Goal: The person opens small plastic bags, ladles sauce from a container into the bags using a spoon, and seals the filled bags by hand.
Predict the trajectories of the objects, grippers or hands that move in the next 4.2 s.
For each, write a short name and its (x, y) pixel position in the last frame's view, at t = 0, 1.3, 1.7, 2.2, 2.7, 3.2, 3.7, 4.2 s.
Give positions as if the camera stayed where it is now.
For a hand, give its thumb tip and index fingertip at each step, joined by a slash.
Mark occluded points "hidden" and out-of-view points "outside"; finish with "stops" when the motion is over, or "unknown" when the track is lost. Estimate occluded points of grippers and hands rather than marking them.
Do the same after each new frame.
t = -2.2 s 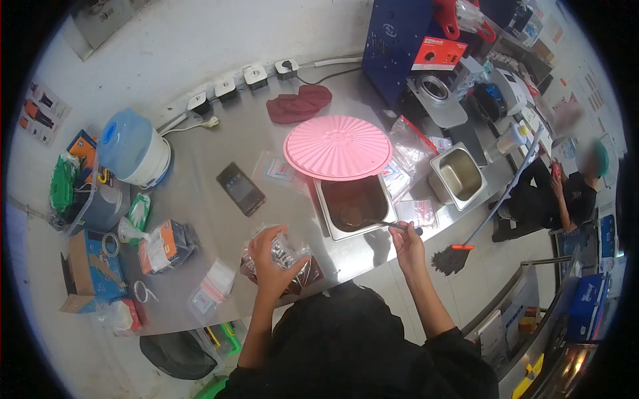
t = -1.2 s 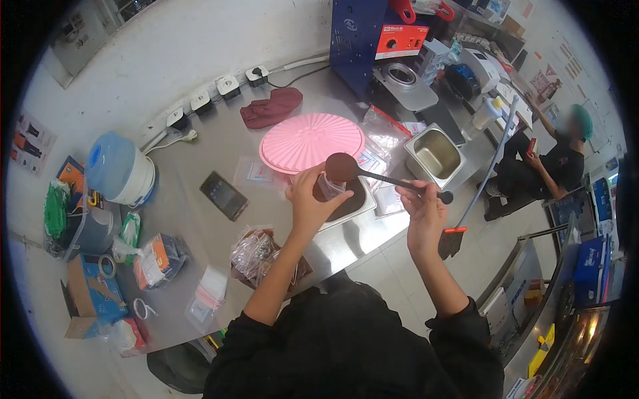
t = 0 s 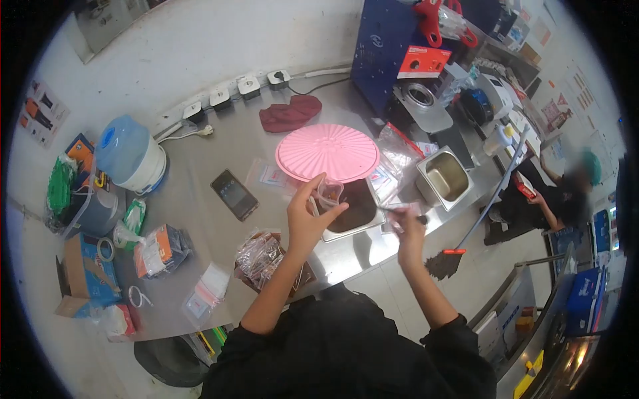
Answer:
black long-handled ladle: (384, 209) (356, 217) stops
small clear zip bag: (329, 195) (277, 277) (269, 286) (275, 269) (272, 261) (272, 261) hidden hidden
small clear zip bag: hidden hidden hidden hidden (202, 281) (230, 254) (276, 249) (299, 261)
left hand: (342, 209)/(322, 177) (267, 283)/(270, 282) (264, 285)/(268, 283) (214, 280)/(206, 274) (202, 272)/(199, 269) (219, 264)/(222, 269) (279, 260)/(273, 263) (296, 255)/(303, 263)
right hand: (410, 209)/(397, 210) (317, 279)/(322, 275) (298, 299)/(290, 281) (274, 297)/(255, 283) (271, 292)/(255, 274) (245, 258)/(243, 259) (281, 262)/(286, 266) (301, 260)/(301, 266)

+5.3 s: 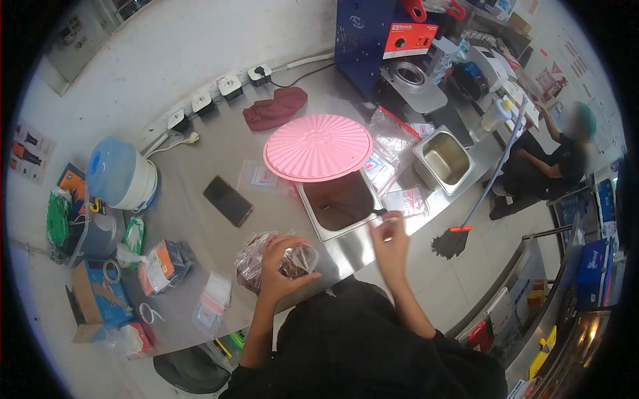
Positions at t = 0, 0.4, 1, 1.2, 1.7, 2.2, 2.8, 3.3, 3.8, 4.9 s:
black long-handled ladle: (354, 212) (345, 200) (366, 211) (366, 217) (374, 216) (393, 182) (383, 207) (398, 181) (342, 226) (342, 226)
small clear zip bag: (299, 260) (287, 259) (284, 257) (287, 249) (308, 220) (334, 193) (336, 180) (326, 180) (334, 217) (302, 263)
left hand: (318, 275)/(302, 243) (310, 270)/(287, 243) (303, 265)/(281, 240) (307, 256)/(283, 231) (324, 233)/(304, 205) (350, 207)/(328, 178) (348, 194)/(331, 169) (339, 194)/(313, 161) (341, 237)/(314, 202) (219, 285)/(212, 282)
right hand: (368, 225)/(383, 218) (342, 191)/(344, 189) (374, 202)/(370, 206) (387, 208)/(379, 212) (401, 218)/(393, 218) (435, 186)/(422, 184) (398, 235)/(404, 228) (434, 190)/(424, 187) (341, 224)/(342, 217) (298, 268)/(310, 263)

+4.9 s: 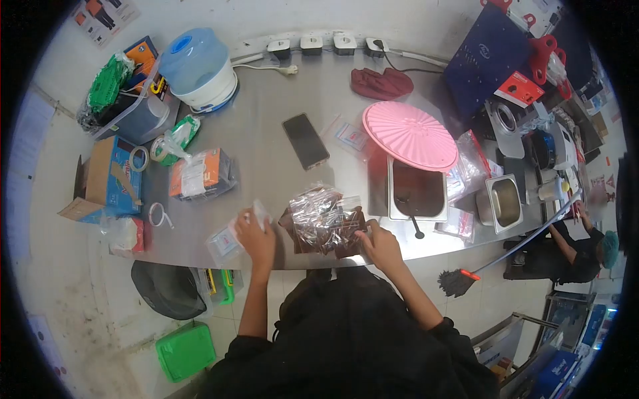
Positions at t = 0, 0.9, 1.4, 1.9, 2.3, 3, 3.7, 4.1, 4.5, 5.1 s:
black long-handled ladle: (411, 215) (411, 215) (411, 215) (411, 215) (411, 215) (411, 215) (421, 195) (429, 206) (427, 200) (430, 215)
small clear zip bag: (256, 215) (318, 208) (349, 211) (372, 223) (387, 236) (367, 245) (333, 220) (337, 220) (337, 220) (332, 221)
left hand: (265, 216)/(259, 210) (281, 209)/(288, 200) (338, 217)/(335, 229) (344, 222)/(355, 229) (369, 235)/(363, 229) (374, 261)/(377, 228) (345, 233)/(326, 201) (348, 236)/(333, 205) (349, 235)/(336, 204) (344, 237)/(330, 205)
right hand: (358, 233)/(369, 233) (340, 212)/(335, 214) (352, 231)/(351, 230) (372, 242)/(368, 246) (393, 254)/(404, 248) (418, 249)/(437, 249) (427, 203)/(426, 196) (446, 202)/(436, 208) (434, 206)/(431, 203) (453, 216)/(444, 215)

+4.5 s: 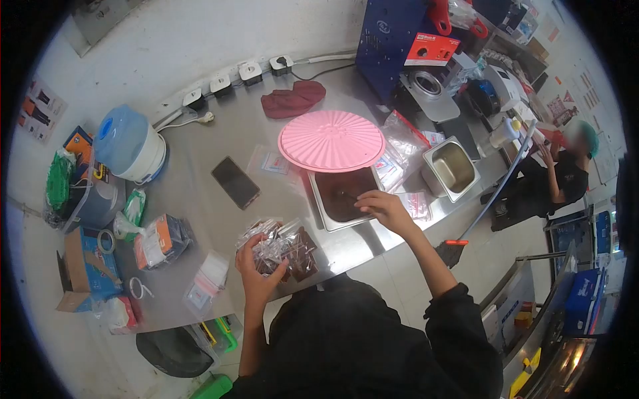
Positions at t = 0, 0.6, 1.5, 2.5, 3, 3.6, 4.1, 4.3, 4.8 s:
black long-handled ladle: (357, 200) (372, 212) (402, 193) (412, 183) (377, 202) (335, 224) stops
small clear zip bag: (269, 252) (265, 255) (338, 192) (349, 181) (340, 209) (305, 251) (291, 268) (290, 266) (292, 276)
small clear zip bag: hidden hidden hidden hidden hidden hidden hidden (211, 264) (247, 249)
left hand: (285, 263)/(263, 239) (283, 265)/(259, 241) (348, 204)/(335, 177) (357, 193)/(341, 162) (358, 225)/(327, 179) (303, 241)/(301, 237) (275, 274)/(279, 273) (215, 265)/(209, 262) (232, 253)/(228, 236)
right hand: (363, 206)/(360, 203) (394, 205)/(384, 207) (439, 204)/(428, 202) (449, 200)/(437, 193) (345, 218)/(356, 198) (312, 248)/(313, 242) (302, 266)/(312, 263) (298, 255)/(313, 256) (263, 256)/(260, 249)

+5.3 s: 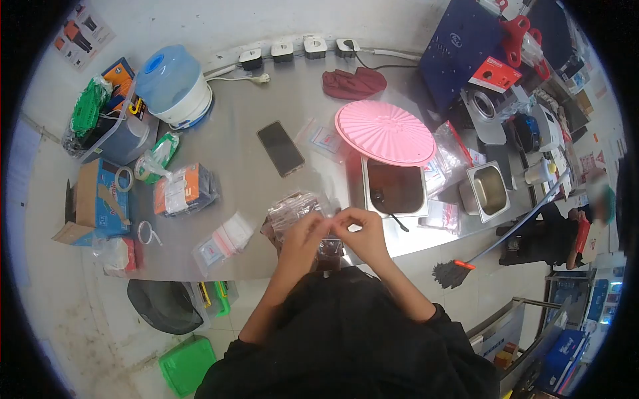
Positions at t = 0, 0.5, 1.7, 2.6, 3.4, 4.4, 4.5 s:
black long-handled ladle: (389, 212) (389, 212) (390, 207) (406, 211) (447, 198) (466, 190) (466, 184)
small clear zip bag: (329, 218) (339, 228) (338, 235) (338, 223) (395, 178) (416, 169) (410, 166)
left hand: (324, 222)/(324, 227) (334, 225)/(338, 237) (342, 249)/(342, 220) (345, 236)/(337, 201) (401, 193)/(394, 161) (426, 185)/(416, 151) (420, 179)/(408, 145)
right hand: (333, 223)/(333, 223) (347, 229)/(342, 238) (389, 216)/(392, 210) (440, 212)/(426, 213) (482, 219)/(468, 213) (494, 227)/(483, 213) (500, 214)/(486, 205)

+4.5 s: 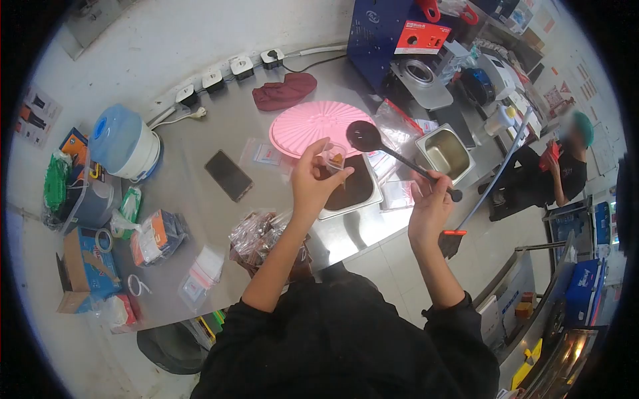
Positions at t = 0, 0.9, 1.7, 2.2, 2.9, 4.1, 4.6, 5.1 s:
black long-handled ladle: (401, 159) hidden (354, 195) stops
small clear zip bag: (334, 160) (296, 215) (279, 274) (257, 258) (253, 261) hidden hidden hidden
small clear zip bag: hidden hidden hidden hidden (202, 261) (273, 238) (276, 238) (287, 232)
left hand: (349, 169)/(328, 139) (281, 206)/(280, 199) (268, 275)/(269, 274) (247, 258)/(245, 253) (210, 256)/(206, 252) (271, 238)/(273, 243) (273, 232)/(278, 236) (283, 229)/(274, 233)
right hand: (447, 179)/(429, 174) (308, 210)/(312, 205) (289, 270)/(297, 267) (266, 270)/(250, 249) (266, 263)/(252, 240) (273, 243)/(278, 246) (278, 238)/(280, 246) (294, 226)/(302, 227)

